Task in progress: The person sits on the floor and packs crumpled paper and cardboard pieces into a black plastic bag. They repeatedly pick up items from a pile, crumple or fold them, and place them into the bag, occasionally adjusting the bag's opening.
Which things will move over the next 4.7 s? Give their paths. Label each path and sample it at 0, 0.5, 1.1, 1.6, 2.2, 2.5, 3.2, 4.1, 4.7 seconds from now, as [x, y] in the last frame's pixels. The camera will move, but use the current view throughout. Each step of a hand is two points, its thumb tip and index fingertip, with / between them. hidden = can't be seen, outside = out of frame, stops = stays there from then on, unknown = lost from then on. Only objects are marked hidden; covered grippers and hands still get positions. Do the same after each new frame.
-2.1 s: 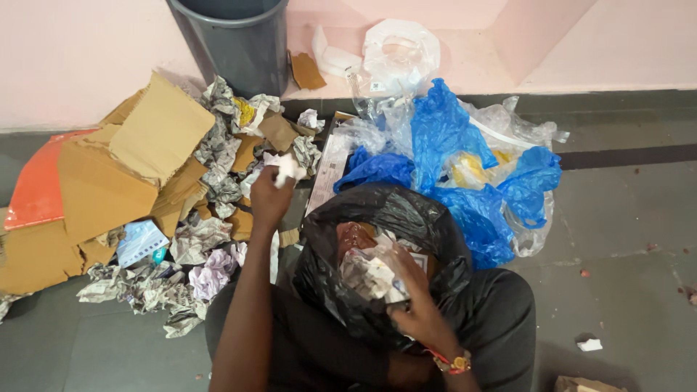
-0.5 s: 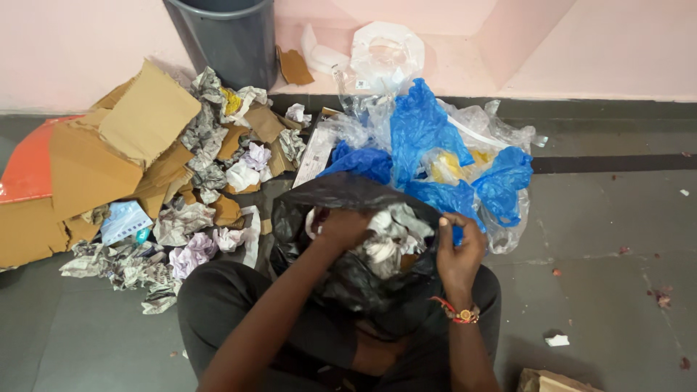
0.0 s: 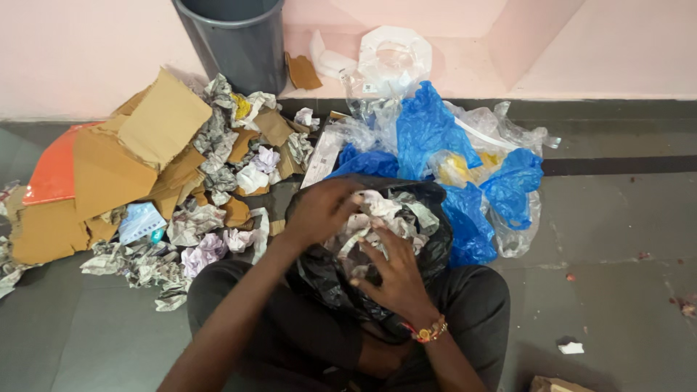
black plastic bag: [370, 250] [369, 242] [369, 242] [369, 242] [369, 242] [369, 242] [372, 231] [371, 232] [368, 236]
pinkish-white crumpled paper: [239, 240] [239, 240] [242, 226] [244, 215] [365, 224] [390, 244] [387, 246] [383, 234] [380, 227]
left hand: [357, 199]/[357, 189] [231, 207]/[213, 201] [258, 232]/[253, 226] [254, 220]/[238, 206] [353, 249]/[351, 225] [379, 265]/[369, 225] [347, 317]/[359, 309] [351, 316]/[350, 298] [388, 302]/[370, 276]
right hand: [357, 278]/[364, 242] [375, 247]/[374, 221] [381, 249]/[377, 228] [397, 249]/[402, 229] [413, 253]/[414, 233] [403, 253]/[406, 231] [387, 245]/[395, 225] [415, 258]/[423, 234] [418, 233]/[406, 211]

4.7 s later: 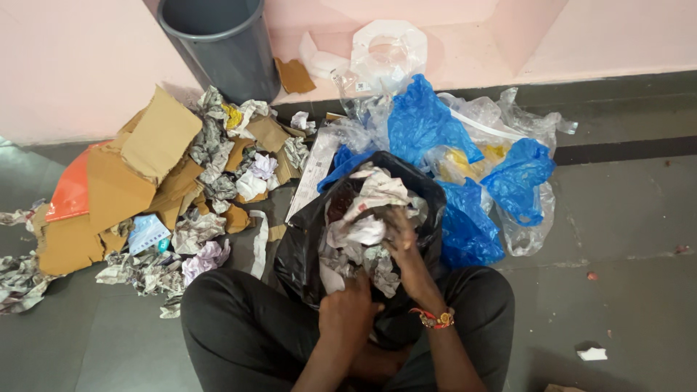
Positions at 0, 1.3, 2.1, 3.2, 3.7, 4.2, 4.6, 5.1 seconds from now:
black plastic bag: [359, 240] [342, 260] stops
lilac crumpled paper: [205, 260] [205, 260] [212, 253] [251, 199] [364, 258] [331, 261] [362, 258] [327, 224]
crumpled newspaper piece: [196, 231] [196, 231] [202, 228] [296, 190] [385, 238] [399, 265] [376, 263] [348, 261]
left hand: [379, 307]/[360, 281] [313, 299]/[305, 278] [218, 251]/[182, 225] [250, 211]/[252, 208] [361, 277]/[365, 224] [332, 274]/[328, 239] [371, 267]/[347, 238] [322, 228]/[328, 220]
right hand: [405, 236]/[394, 213] [351, 262]/[349, 221] [418, 250]/[412, 243] [393, 245]/[414, 225] [374, 241]/[374, 221] [430, 237]/[412, 246] [376, 255]/[350, 244] [352, 276]/[354, 247]

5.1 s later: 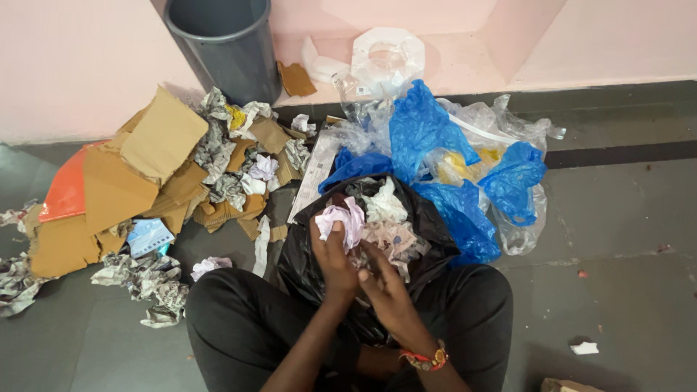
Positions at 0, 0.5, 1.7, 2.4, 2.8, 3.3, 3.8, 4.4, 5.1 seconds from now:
lilac crumpled paper: [341, 222] [300, 236] [445, 251] [311, 272] [311, 272] hidden hidden hidden hidden
crumpled newspaper piece: [359, 259] [416, 222] [358, 184] [366, 189] [360, 204] [334, 235] [327, 237] hidden hidden
crumpled newspaper wad: [164, 307] [164, 307] [164, 307] [164, 307] [164, 307] [164, 307] [164, 307] [166, 298] [215, 255]
left hand: [337, 225]/[342, 218] [302, 237]/[295, 225] [356, 265]/[323, 239] [298, 260]/[295, 259] [295, 256]/[289, 255] [291, 249]/[287, 245] [294, 253]/[287, 245] [182, 301]/[135, 305] [200, 302]/[180, 280]
right hand: [364, 273]/[365, 246] [403, 229]/[427, 206] [458, 235]/[453, 228] [377, 202]/[395, 172] [372, 222]/[376, 187] [350, 245]/[345, 224] [334, 264]/[325, 243] [430, 241]/[430, 234] [417, 244]/[417, 238]

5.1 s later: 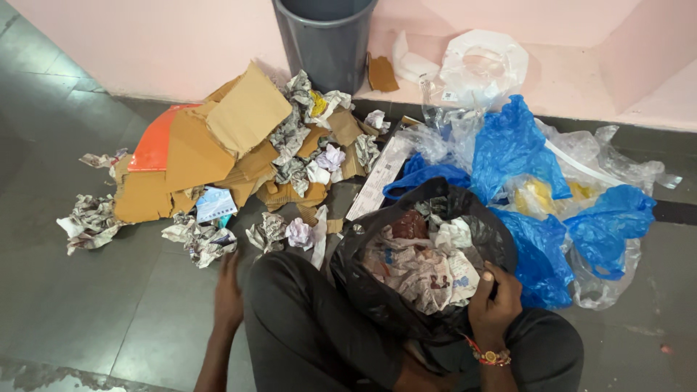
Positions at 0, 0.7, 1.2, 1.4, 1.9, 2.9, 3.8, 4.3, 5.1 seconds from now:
small lilac paper ball: [300, 233] [300, 233] [301, 208] [286, 187] [287, 193] [288, 204] stops
pale lilac crumpled paper: hidden [299, 245] [302, 229] [276, 197] [266, 179] [535, 250] [425, 230] stops
crumpled newspaper wad: [267, 232] [267, 232] [284, 236] [263, 217] [281, 226] [314, 267] [337, 305] [437, 309] [445, 242]
small newspaper ball: [259, 234] [259, 234] [259, 234] [253, 198] [255, 204] [257, 209] stops
left hand: [250, 276]/[235, 250] [274, 291]/[269, 273] [283, 253]/[285, 237] [274, 220]/[270, 203] [264, 215]/[280, 206] [334, 248]/[339, 236] [308, 304]/[343, 282] [440, 330]/[423, 276] [209, 291]/[190, 286]
right hand: [488, 272]/[488, 265] [477, 268]/[477, 264] [478, 270]/[477, 265] [477, 272]/[477, 267] [461, 272]/[463, 265] [535, 253]/[524, 250] [480, 253]/[471, 240] [425, 318]/[439, 283] [448, 248]/[449, 230]

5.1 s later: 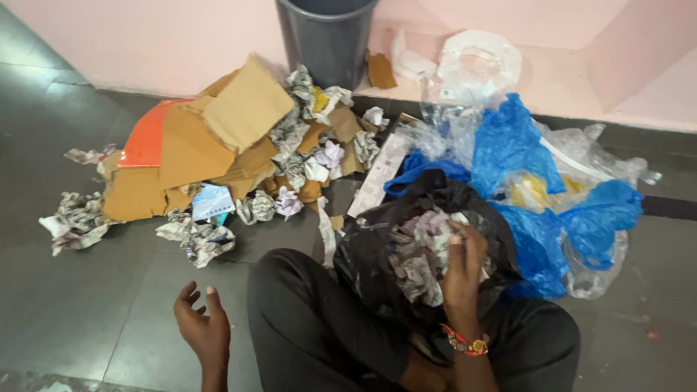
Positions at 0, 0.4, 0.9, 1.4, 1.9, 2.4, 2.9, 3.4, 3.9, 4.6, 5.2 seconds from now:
crumpled newspaper wad: [449, 237] [432, 231] [444, 230] [444, 230] [444, 230] [444, 230] hidden hidden hidden hidden hidden
bunch of crumpled newspaper: [197, 237] [196, 234] [219, 247] [285, 278] [345, 331] [328, 322] [337, 330] [358, 323] [468, 318] [528, 321] hidden
left hand: [213, 291]/[193, 285] [232, 244]/[180, 228] [243, 258]/[233, 252] [271, 309]/[276, 275] [344, 343]/[352, 316] [324, 321]/[334, 310] [316, 303]/[326, 325] [344, 313]/[351, 294] [429, 332]/[433, 291] [458, 352]/[460, 318] [474, 388]/[476, 375]
right hand: [455, 243]/[454, 225] [417, 247]/[424, 221] [442, 257]/[448, 238] [370, 325]/[395, 271] [447, 285]/[470, 265] [513, 284]/[490, 278] [440, 247]/[451, 223] [417, 345]/[424, 294] [461, 309]/[480, 295] [573, 307]/[529, 324] [500, 281]/[492, 267]

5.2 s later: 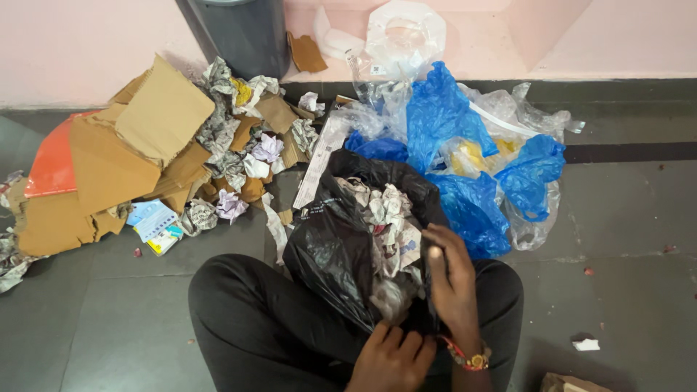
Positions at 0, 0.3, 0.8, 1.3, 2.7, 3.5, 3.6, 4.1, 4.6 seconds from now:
left hand: [423, 354]/[424, 342] [432, 368]/[422, 348] [397, 327]/[390, 300] [414, 256]/[400, 202] [336, 248]/[294, 213] [285, 227]/[282, 231] [281, 223]/[279, 224] [286, 222]/[259, 207] [383, 293]/[380, 269]
right hand: [431, 249]/[426, 236] [416, 222]/[430, 190] [477, 175]/[481, 177] [464, 179]/[460, 183] [402, 299]/[401, 265] [340, 262]/[320, 231] [342, 250]/[322, 228] [358, 254]/[349, 222] [420, 309]/[422, 277]

